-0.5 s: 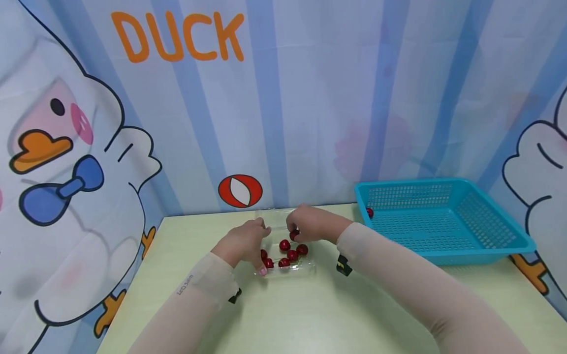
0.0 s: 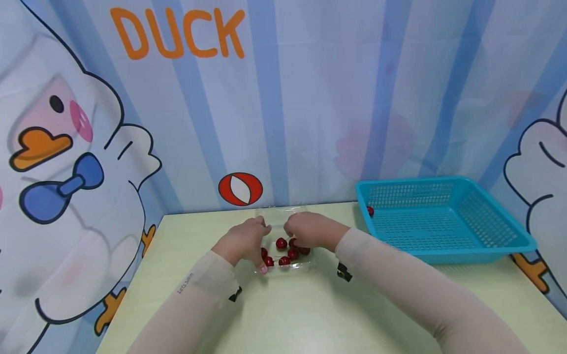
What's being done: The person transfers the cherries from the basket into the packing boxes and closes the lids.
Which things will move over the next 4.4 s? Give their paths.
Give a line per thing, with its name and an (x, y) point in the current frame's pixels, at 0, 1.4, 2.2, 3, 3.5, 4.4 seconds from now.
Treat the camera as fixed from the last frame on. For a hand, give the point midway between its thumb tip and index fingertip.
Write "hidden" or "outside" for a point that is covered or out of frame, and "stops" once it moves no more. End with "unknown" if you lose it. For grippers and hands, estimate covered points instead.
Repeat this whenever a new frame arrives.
red cherry: (370, 210) (371, 209) (372, 205) (375, 175) (314, 208) (277, 249)
right hand: (292, 237) (360, 202) (359, 209) (363, 187) (307, 209) (288, 223)

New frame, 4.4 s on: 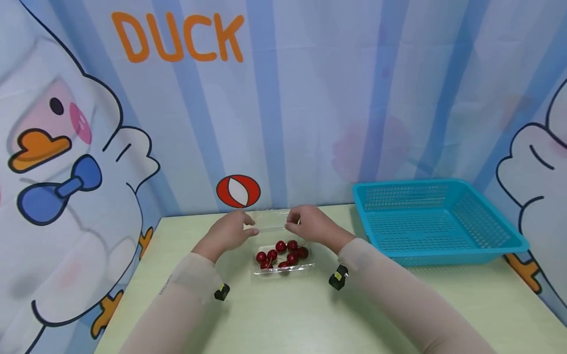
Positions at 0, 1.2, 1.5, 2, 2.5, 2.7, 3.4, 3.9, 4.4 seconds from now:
clear plastic clamshell box: (282, 250) (281, 250) (280, 249) (282, 244) (283, 242) (283, 241) (281, 239) (280, 238) hidden
left hand: (260, 226) (256, 226) (255, 221) (253, 210) (256, 219) (256, 225) stops
right hand: (286, 225) (302, 221) (303, 219) (307, 213) (309, 211) (308, 214) (307, 217) (308, 221) unknown

